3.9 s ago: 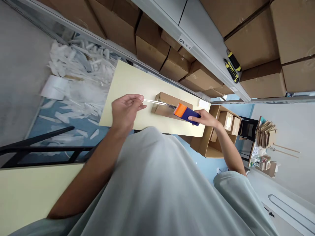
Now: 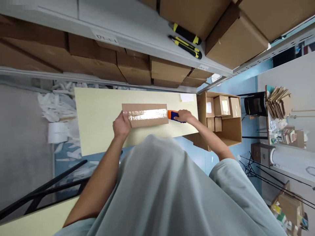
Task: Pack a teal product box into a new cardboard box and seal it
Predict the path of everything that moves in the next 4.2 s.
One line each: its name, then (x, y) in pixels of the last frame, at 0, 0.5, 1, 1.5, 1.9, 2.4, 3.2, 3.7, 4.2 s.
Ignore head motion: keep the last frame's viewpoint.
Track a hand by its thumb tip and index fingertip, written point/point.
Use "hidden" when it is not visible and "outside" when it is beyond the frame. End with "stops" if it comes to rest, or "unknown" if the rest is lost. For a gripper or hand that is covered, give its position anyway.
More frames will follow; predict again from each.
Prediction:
small cardboard box with white label: (145, 115) (138, 117) (138, 117) (144, 114) (147, 116) (145, 116) (145, 117) (145, 117) (142, 118)
orange and blue tape dispenser: (176, 116) (167, 80) outside (129, 15) stops
left hand: (128, 111)/(130, 115) (154, 95)/(155, 81) (135, 49)/(132, 27) (114, 118)/(106, 112) (142, 115)/(129, 116) (132, 115)/(129, 115) (125, 135)/(126, 131) (126, 136)/(126, 130) (120, 118)/(120, 111)
right hand: (169, 121)/(176, 121) (169, 88)/(173, 85) (124, 15)/(119, 10) (161, 106)/(166, 96) (156, 114)/(166, 109) (163, 111)/(165, 108) (165, 128)/(163, 127) (163, 131)/(162, 127) (161, 125)/(162, 119)

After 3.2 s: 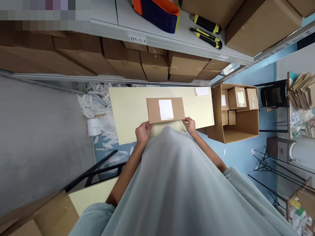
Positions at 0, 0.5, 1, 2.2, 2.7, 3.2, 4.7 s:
small cardboard box with white label: (165, 110) (166, 111) (164, 112) (150, 108) stops
orange and blue tape dispenser: (157, 13) (157, 13) (157, 13) (157, 13) (157, 13) (153, 8) (198, 115)
left hand: (151, 126)/(151, 123) (152, 127)/(151, 122) (147, 111)/(147, 105) (129, 118)/(130, 116) (128, 49)/(136, 43) (151, 35)/(154, 25) (189, 115)/(189, 115)
right hand: (184, 120)/(181, 119) (182, 123)/(181, 120) (181, 117)/(181, 112) (168, 124)/(167, 122) (168, 47)/(171, 34) (160, 37)/(164, 24) (201, 123)/(201, 118)

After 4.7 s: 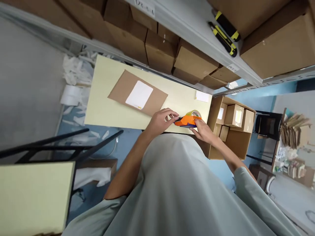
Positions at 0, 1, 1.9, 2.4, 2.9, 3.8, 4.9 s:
small cardboard box with white label: (138, 94) (138, 94) (138, 94) (150, 94) (153, 96) (159, 109) (163, 108)
orange and blue tape dispenser: (188, 121) (188, 120) (184, 115) (170, 125) (170, 127) (174, 128) (186, 119)
left hand: (177, 117)/(178, 117) (143, 131)/(143, 131) unknown
right hand: (189, 131)/(191, 126) (188, 126)/(191, 122) (183, 121)/(186, 118) (170, 130)/(173, 128) (173, 132)/(173, 130) (179, 131)/(176, 130) (191, 122)/(188, 120)

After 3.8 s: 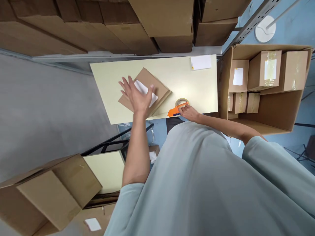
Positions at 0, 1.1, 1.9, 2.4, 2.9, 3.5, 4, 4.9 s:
small cardboard box with white label: (146, 93) (149, 91) (146, 88) (152, 91) (152, 93) (149, 94) (150, 94) (144, 102)
orange and blue tape dispenser: (178, 109) (189, 96) (183, 107) (192, 89) (184, 91) (184, 91) (185, 80) outside
left hand: (157, 89)/(140, 77) (172, 95)/(168, 78) (172, 93)/(171, 93) (176, 104)/(176, 102) (175, 102)/(177, 99) (173, 102)/(176, 99) (173, 102)/(176, 99) outside
right hand: (183, 111)/(180, 111) (194, 98)/(191, 96) (190, 108)/(187, 107) (196, 95)/(195, 89) (186, 96)/(185, 92) (185, 97)/(187, 90) (181, 84)/(187, 83) outside

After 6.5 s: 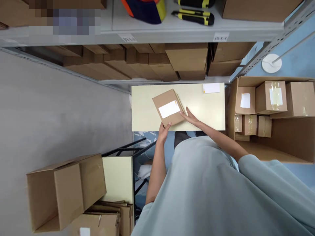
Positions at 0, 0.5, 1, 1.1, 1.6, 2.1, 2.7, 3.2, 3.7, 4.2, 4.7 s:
small cardboard box with white label: (169, 108) (174, 108) (179, 107) (181, 105) (180, 105) (181, 105) stops
white label sheet with yellow mark: (212, 88) (212, 88) (212, 88) (212, 88) (212, 88) (212, 88) (212, 88) (212, 88) (215, 87) (218, 89) (219, 89)
right hand: (178, 111)/(184, 107) (190, 108)/(198, 104) (193, 110)/(195, 105) (194, 108)/(196, 104) (194, 106)/(196, 105) (202, 92)/(204, 91) (203, 93)/(200, 93) (203, 92)/(199, 92) (227, 85)/(227, 85) (231, 87)/(229, 85) (231, 87)/(228, 87)

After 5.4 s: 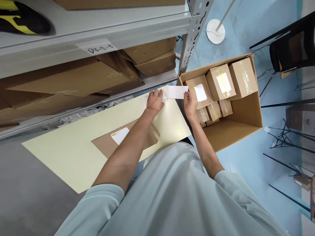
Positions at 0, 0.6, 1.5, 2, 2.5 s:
white label sheet with yellow mark: (177, 92) (157, 122) (147, 164) (149, 152) (148, 146)
left hand: (164, 104)/(161, 90) (147, 137)/(162, 132) (115, 189)/(131, 177) (156, 182)/(154, 177) (152, 176)/(152, 176)
right hand: (186, 94)/(183, 93) (160, 136)/(161, 136) (130, 181)/(151, 164) (137, 167)/(158, 155) (139, 149)/(148, 138)

